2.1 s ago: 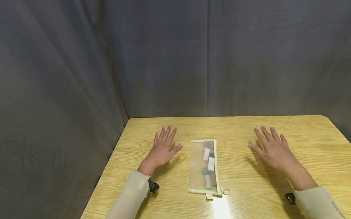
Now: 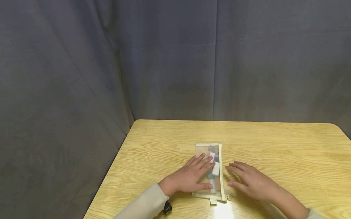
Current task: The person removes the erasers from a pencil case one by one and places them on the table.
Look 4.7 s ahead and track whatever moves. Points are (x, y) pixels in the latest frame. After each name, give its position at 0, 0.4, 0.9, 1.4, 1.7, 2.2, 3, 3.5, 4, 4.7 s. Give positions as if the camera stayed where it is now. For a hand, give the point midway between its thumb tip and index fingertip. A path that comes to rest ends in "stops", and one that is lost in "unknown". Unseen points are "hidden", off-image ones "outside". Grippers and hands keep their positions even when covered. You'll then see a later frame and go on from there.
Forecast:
left hand: (212, 170) (214, 174) (216, 174) stops
right hand: (225, 170) (224, 180) (224, 193) (225, 194) (224, 194) (225, 190) (226, 181) (227, 180) (228, 183) (226, 170)

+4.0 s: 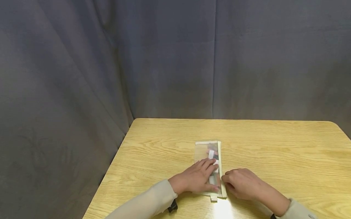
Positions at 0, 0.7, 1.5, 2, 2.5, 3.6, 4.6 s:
right hand: (227, 181) (225, 168) (225, 150) (226, 144) (225, 142) stops

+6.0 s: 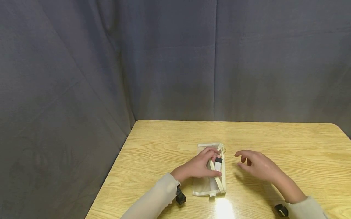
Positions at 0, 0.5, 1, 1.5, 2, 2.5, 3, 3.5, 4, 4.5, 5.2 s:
white eraser: (218, 167) (218, 167) (218, 167) (216, 169) (216, 169) (216, 170) (221, 167) (230, 165) (237, 164) (247, 166) (259, 165)
left hand: (215, 165) (211, 163) (208, 162) (207, 163) (206, 165) stops
right hand: (233, 157) (224, 160) (216, 165) (214, 166) (213, 168) (214, 168) (218, 165) (227, 162) (234, 161) (242, 163) (254, 163)

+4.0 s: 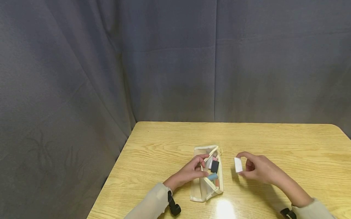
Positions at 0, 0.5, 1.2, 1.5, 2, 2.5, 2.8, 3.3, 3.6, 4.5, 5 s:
white eraser: (238, 165) (248, 167) (259, 166) (263, 166) stops
right hand: (235, 162) (243, 164) (255, 165) (258, 164) (260, 163) (259, 163) (259, 163) (259, 162) (259, 161) (250, 153) (238, 156)

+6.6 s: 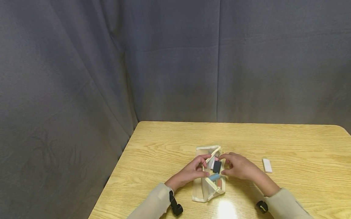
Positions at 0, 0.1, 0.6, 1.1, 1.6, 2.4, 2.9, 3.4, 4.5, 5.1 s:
black eraser: (217, 167) (217, 167) (217, 166) (218, 165) (218, 164) (221, 164) (228, 163) (237, 162) (256, 162) (266, 162)
right hand: (218, 163) (218, 164) (217, 165) (216, 163) (217, 163) (220, 163) (227, 161) (235, 160) (253, 160) (261, 160)

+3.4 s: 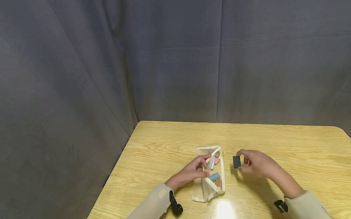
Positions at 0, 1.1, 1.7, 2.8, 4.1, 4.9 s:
black eraser: (236, 162) (256, 162) (265, 162) (278, 163) (279, 166) (279, 166)
right hand: (235, 160) (253, 160) (261, 160) (273, 161) (275, 163) (272, 159)

